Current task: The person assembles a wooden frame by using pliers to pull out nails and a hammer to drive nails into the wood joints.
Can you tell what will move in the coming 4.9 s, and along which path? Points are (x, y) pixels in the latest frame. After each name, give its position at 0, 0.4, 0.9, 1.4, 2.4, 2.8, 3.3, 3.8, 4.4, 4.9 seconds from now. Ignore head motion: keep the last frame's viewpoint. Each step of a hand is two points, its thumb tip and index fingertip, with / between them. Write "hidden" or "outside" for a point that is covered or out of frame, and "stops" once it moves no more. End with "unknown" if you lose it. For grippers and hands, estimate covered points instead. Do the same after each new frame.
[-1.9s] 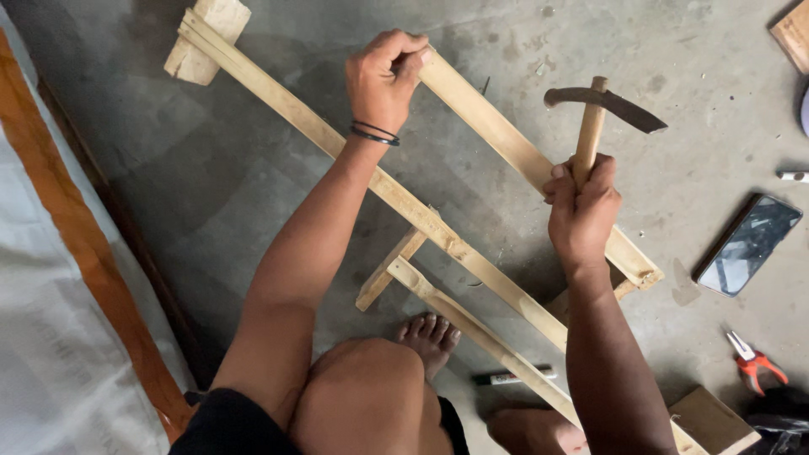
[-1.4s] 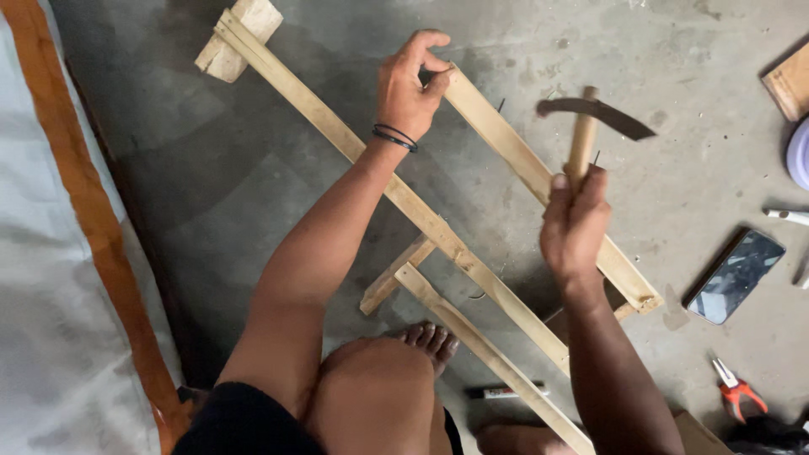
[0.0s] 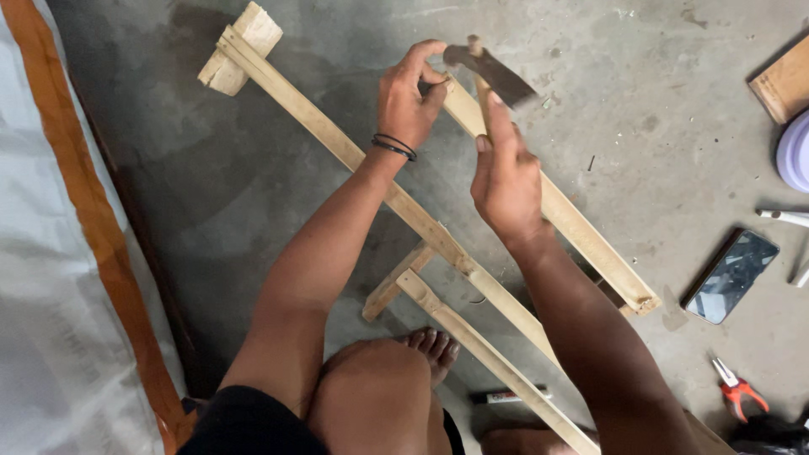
wooden-handled hammer: (488, 96) (476, 90) (536, 109) (491, 88) (483, 92) (468, 91) (475, 103) (469, 108) (558, 111) (742, 234)
small nail: (592, 163) (592, 163) (592, 163) (592, 163) (592, 163) (592, 163) (592, 163) (592, 163) (592, 163) (601, 139)
left hand: (448, 81)/(442, 45) (447, 84)/(440, 45) (462, 98)/(433, 40) (479, 101)/(424, 44) (480, 99)/(422, 43) (481, 98)/(423, 42) (473, 97)/(424, 36) (458, 93)/(424, 40) (470, 92)/(426, 40) (588, 143)/(603, 134)
right hand: (482, 137)/(495, 88) (483, 139)/(492, 90) (524, 157)/(556, 116) (500, 143)/(517, 97) (489, 136)/(492, 89) (492, 137)/(482, 93) (498, 141)/(475, 100) (492, 148)/(457, 108) (555, 161)/(571, 124) (706, 257)/(723, 243)

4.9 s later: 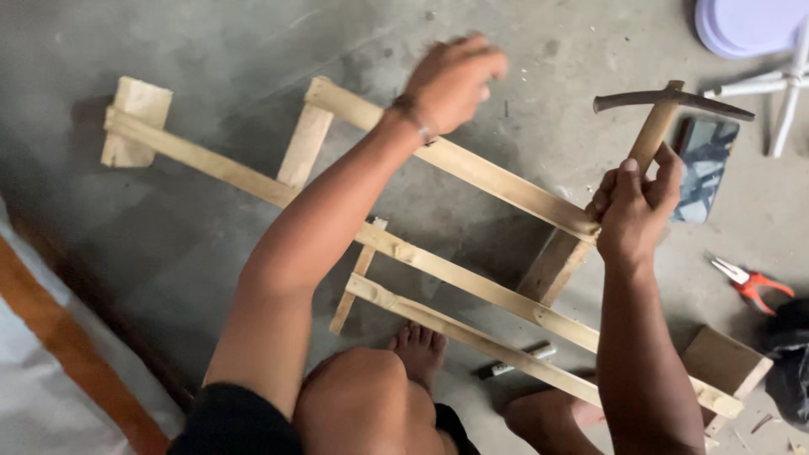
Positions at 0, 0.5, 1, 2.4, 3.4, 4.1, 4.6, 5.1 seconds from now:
wooden-handled hammer: (656, 124) (669, 108) (587, 41) (530, 17) (499, 121) (390, 203) (389, 200) (371, 201)
small nail: (489, 82) (499, 55) (508, 33) (494, 19) (315, 161) (243, 194) (250, 191) (250, 192)
left hand: (478, 89)/(486, 76) (499, 85)/(499, 90) (503, 33)/(507, 28) (499, 22)/outside (332, 160)/(320, 148) (248, 179)/(241, 177) (258, 183)/(253, 186) (259, 182)/(254, 189)
right hand: (629, 160)/(644, 139) (642, 150)/(656, 124) (574, 87)/(587, 58) (528, 66)/(552, 25) (487, 177)/(502, 144) (398, 245)/(399, 214) (398, 243)/(399, 212) (382, 243)/(380, 211)

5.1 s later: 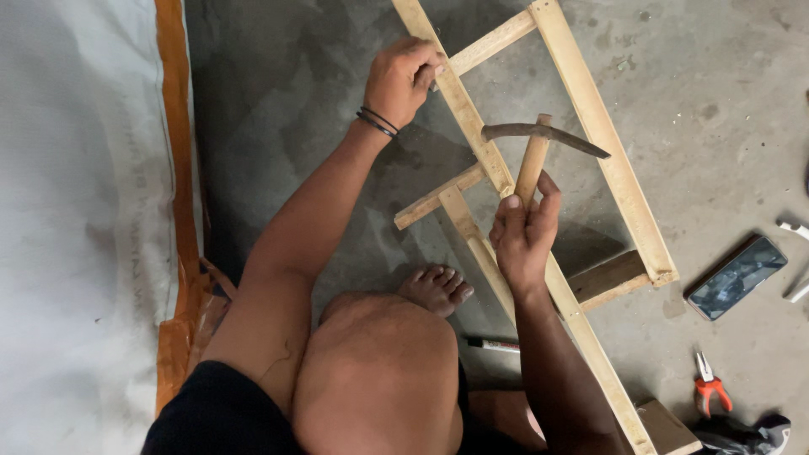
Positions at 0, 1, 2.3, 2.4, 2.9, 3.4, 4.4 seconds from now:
wooden-handled hammer: (535, 155) (477, 78) (481, 78) (480, 79) (478, 103) (462, 107) (466, 101)
left hand: (440, 62)/(433, 64) (444, 70)/(431, 42) (454, 101)/(446, 78) stops
right hand: (512, 197)/(531, 170) (473, 131)/(495, 93) (479, 133)/(496, 95) (478, 134)/(496, 97) (475, 145)/(485, 123) (474, 150)/(482, 124) (478, 146)/(487, 118)

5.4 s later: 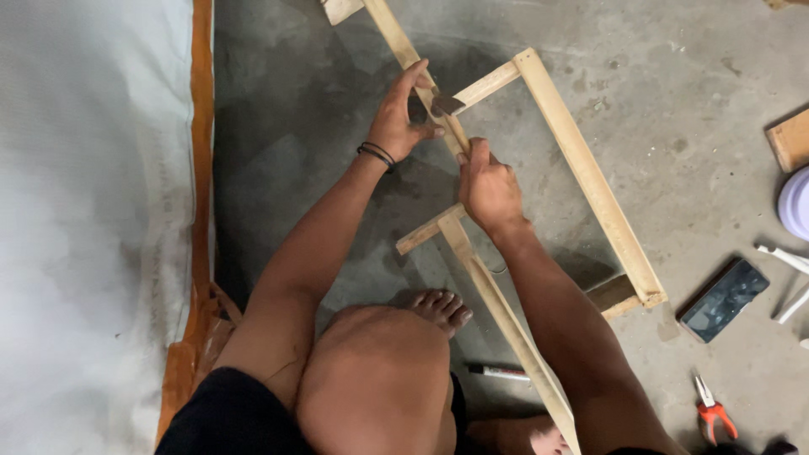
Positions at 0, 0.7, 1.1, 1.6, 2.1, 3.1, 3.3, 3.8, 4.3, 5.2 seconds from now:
wooden-handled hammer: (453, 120) (466, 122) (451, 132) (494, 144) (692, 241) outside outside (795, 444) (698, 451) (472, 385)
small nail: hidden hidden hidden hidden hidden hidden (610, 140) (574, 239) outside (378, 267)
left hand: (446, 136)/(425, 60) (447, 136)/(426, 61) (446, 139)/(424, 63) (448, 137)/(435, 71) (595, 107)/(612, 88) (555, 95)/(587, 65) (600, 143)/(598, 132) (664, 332)/(642, 316) outside (377, 270)/(376, 263)
right hand: (466, 159)/(476, 148) (465, 161)/(478, 156) (458, 162)/(470, 157) (490, 183)/(501, 179) (657, 266)/(645, 268) outside outside outside outside (483, 433)/(496, 433)

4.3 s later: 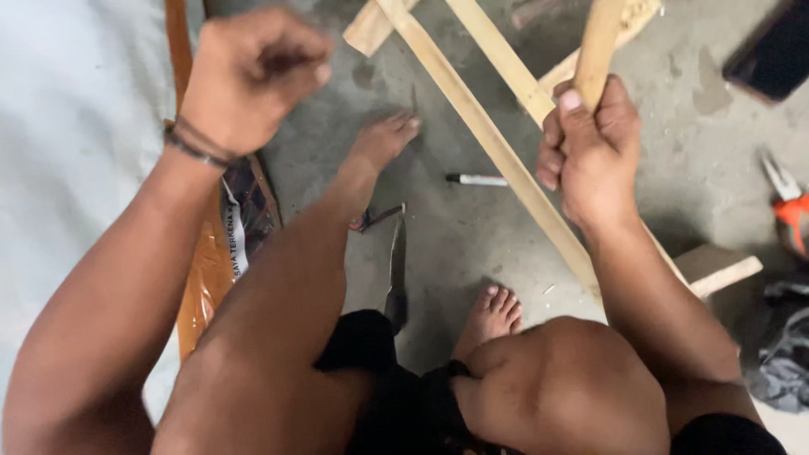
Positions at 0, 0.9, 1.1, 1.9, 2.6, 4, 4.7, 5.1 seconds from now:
wooden-handled hammer: (599, 44) (439, 149) (414, 104) (411, 121) (411, 124) (426, 146) (425, 148) (432, 84)
small nail: (326, 61) (384, 118) (395, 109) (403, 113) (402, 114) outside outside outside
left hand: (329, 66)/(323, 52) (383, 122)/(379, 114) (395, 111)/(388, 92) (403, 115)/(392, 94) (403, 117)/(393, 97) outside outside outside
right hand: (571, 87)/(569, 95) (448, 179)/(470, 186) (415, 138)/(430, 140) (407, 146)/(416, 143) (404, 148)/(413, 149) (414, 163)/(419, 164) (415, 165)/(420, 166) (414, 109)/(423, 112)

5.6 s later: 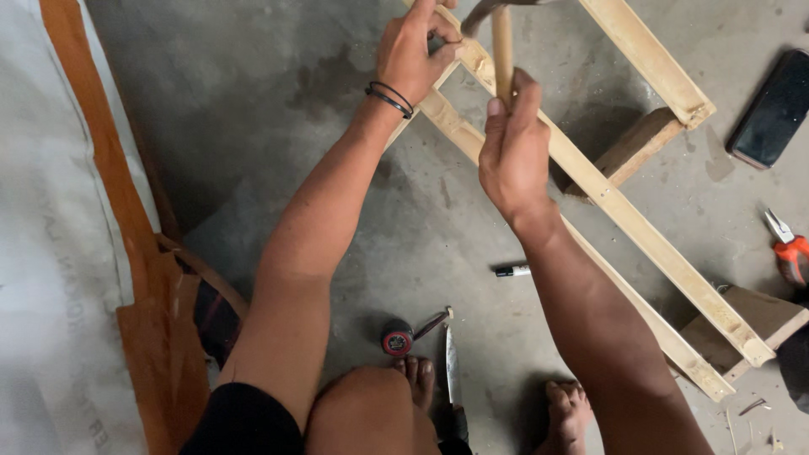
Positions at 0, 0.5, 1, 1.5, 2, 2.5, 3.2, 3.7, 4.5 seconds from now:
wooden-handled hammer: (502, 34) (525, 38) (503, 43) (518, 44) (540, 38) (506, 37) (504, 48) (497, 46) (512, 40)
left hand: (461, 46)/outside (462, 48)/(450, 4) (464, 49)/(449, 9) (460, 49)/(449, 13) (434, 58)/(451, 9) (437, 58)/(448, 9) (434, 58)/(450, 9) (438, 60)/outside (433, 71)/outside
right hand: (497, 100)/(516, 70) (507, 103)/(526, 78) (490, 99)/(505, 80) (506, 104)/(514, 93) (515, 91)/(524, 86) (499, 97)/(506, 92) (495, 102)/(504, 108) (488, 91)/(499, 104) (500, 97)/(506, 109)

